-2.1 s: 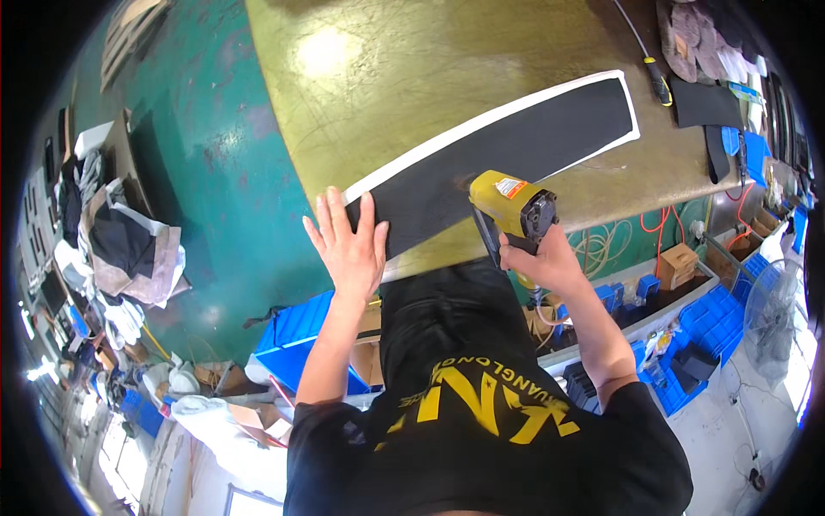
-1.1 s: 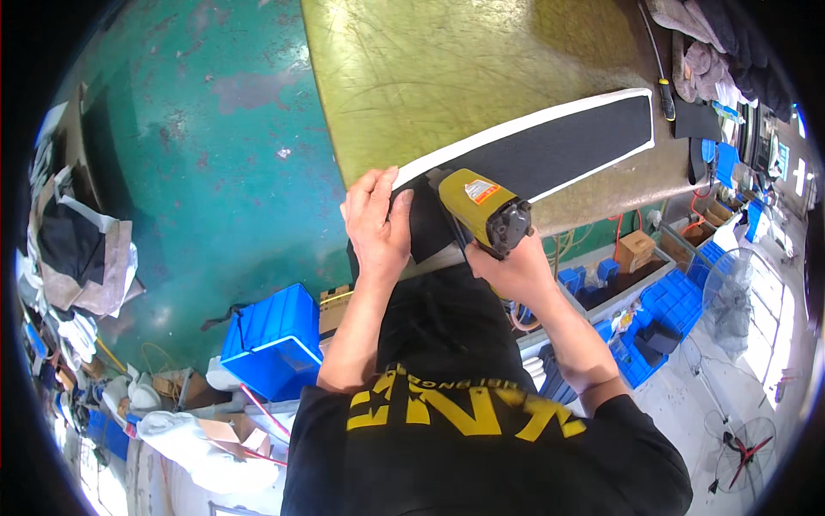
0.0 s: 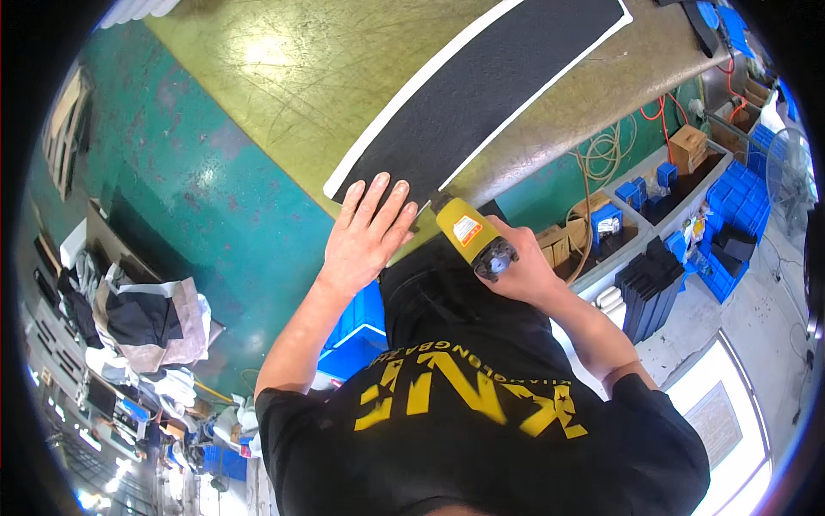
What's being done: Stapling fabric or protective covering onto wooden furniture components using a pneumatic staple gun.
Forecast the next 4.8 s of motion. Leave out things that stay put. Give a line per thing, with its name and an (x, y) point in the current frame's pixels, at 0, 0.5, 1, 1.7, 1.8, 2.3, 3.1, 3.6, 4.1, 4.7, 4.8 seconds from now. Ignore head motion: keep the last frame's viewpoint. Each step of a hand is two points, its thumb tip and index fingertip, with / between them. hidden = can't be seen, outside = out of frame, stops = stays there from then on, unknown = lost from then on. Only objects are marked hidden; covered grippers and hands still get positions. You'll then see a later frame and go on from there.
yellow pneumatic staple gun: (470, 235) (573, 162) (612, 26) (592, 26) (584, 32) (562, 58) (519, 102) (491, 133) (448, 179) (607, 112) (632, 86)
white padded panel with black fabric backing: (465, 99) (483, 78) (503, 83) (502, 88) (500, 88) (497, 94) (471, 114) (459, 105) (473, 115) (500, 48) (490, 46)
left hand: (404, 238)/(410, 208) (480, 186)/(469, 126) (493, 159)/(468, 98) (493, 161)/(470, 101) (494, 159)/(471, 99) (499, 160)/(476, 97) (439, 237)/(408, 196) (436, 235)/(415, 198) (436, 234)/(416, 196) (461, 172)/(437, 116) (461, 160)/(454, 108)
right hand: (474, 261)/(472, 234) (564, 204)/(560, 182) (617, 65)/(607, 48) (597, 65)/(590, 51) (591, 68)/(585, 57) (570, 96)/(567, 86) (529, 142)/(534, 133) (495, 175)/(499, 154) (456, 215)/(457, 185) (600, 146)/(598, 127) (625, 117)/(622, 102)

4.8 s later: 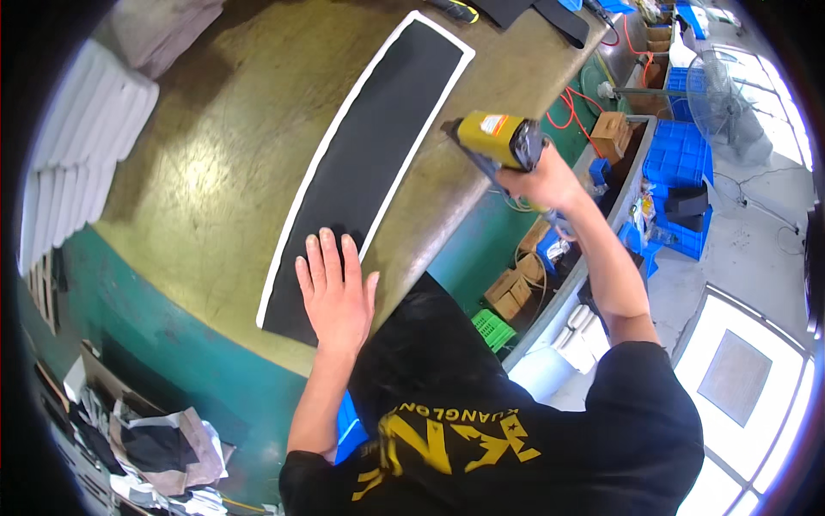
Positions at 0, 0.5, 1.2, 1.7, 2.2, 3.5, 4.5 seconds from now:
yellow pneumatic staple gun: (498, 141) (494, 87) (470, 140) (453, 177) (422, 234) (501, 223) (438, 127)
white padded panel with black fabric backing: (357, 165) (358, 172) (357, 171) (362, 176) (359, 182) (318, 231) (310, 259)
left hand: (367, 278)/(342, 240) (343, 290)/(341, 262) (350, 283)/(347, 253) (339, 328)/(334, 303) (338, 333)/(338, 309) (278, 353)/(238, 301) (426, 184)/(376, 140)
right hand: (498, 178)/(494, 161) (497, 123)/(496, 117) (481, 171)/(480, 158) (466, 206)/(464, 187) (441, 258)/(437, 233) (520, 232)/(491, 203) (483, 120)/(453, 114)

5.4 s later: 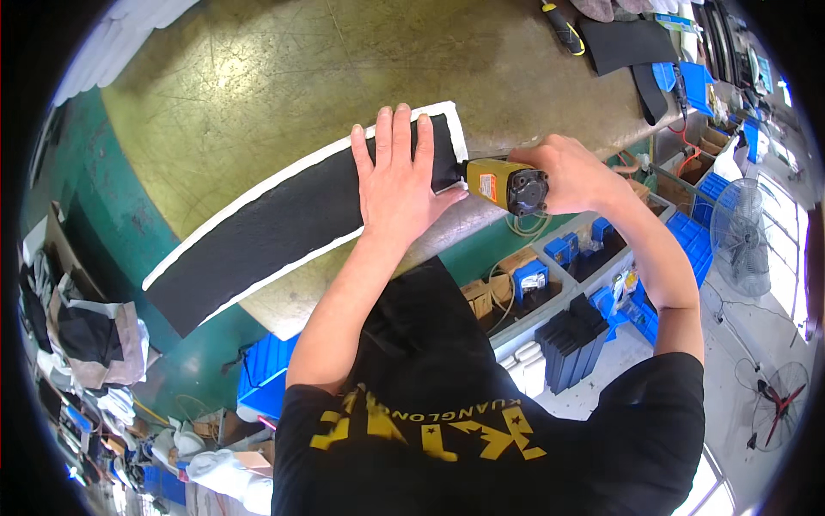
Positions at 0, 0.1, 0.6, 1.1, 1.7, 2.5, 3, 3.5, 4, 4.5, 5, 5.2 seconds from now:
yellow pneumatic staple gun: (503, 184) (513, 179) (380, 64) (371, 65) (371, 65) (371, 65) (371, 65) (371, 65) (371, 65) (481, 76) (256, 206) (257, 194)
white padded panel with black fabric backing: (312, 208) (310, 206) (339, 213) (314, 236) (303, 244) (281, 250) (309, 233) (323, 225) (362, 213) (376, 215) (353, 208) (345, 213)
left hand: (456, 194)/(426, 116) (432, 211)/(407, 126) (472, 251)/(493, 213) (247, 263)/(230, 263) (286, 244)/(271, 245) (250, 237)/(230, 234) (238, 238)/(226, 239) (233, 238)/(232, 243) (235, 244)/(233, 236) (224, 247)/(229, 244) (270, 208)/(263, 197) (276, 213)/(269, 196)
right hand: (533, 193)/(518, 167) (543, 193)/(521, 167) (450, 114)/(429, 69) (237, 200)/(220, 201) (233, 247)/(226, 256) (188, 207)/(183, 198) (230, 184)/(221, 185) (225, 184)/(222, 171) (439, 117)/(438, 64) (483, 128)/(475, 86) (348, 228)/(344, 199) (336, 209)/(348, 188)

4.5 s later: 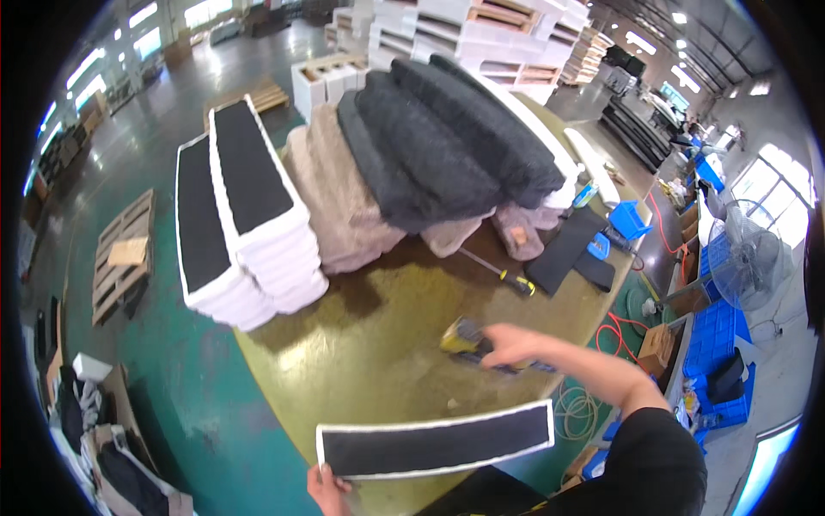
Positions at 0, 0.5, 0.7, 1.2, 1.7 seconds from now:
yellow pneumatic staple gun: (468, 342) (374, 417) (369, 415) (365, 416) (361, 441)
white padded panel with black fabric backing: (438, 445) (421, 435) (419, 436) (422, 434) (429, 437)
left hand: (324, 464)/(327, 464) (363, 439)/(355, 434) (368, 441)/(360, 433) stops
right hand: (483, 368)/(474, 345) (419, 435)/(415, 423) (411, 430)/(416, 420) (409, 427)/(416, 418) (406, 447)/(405, 431)

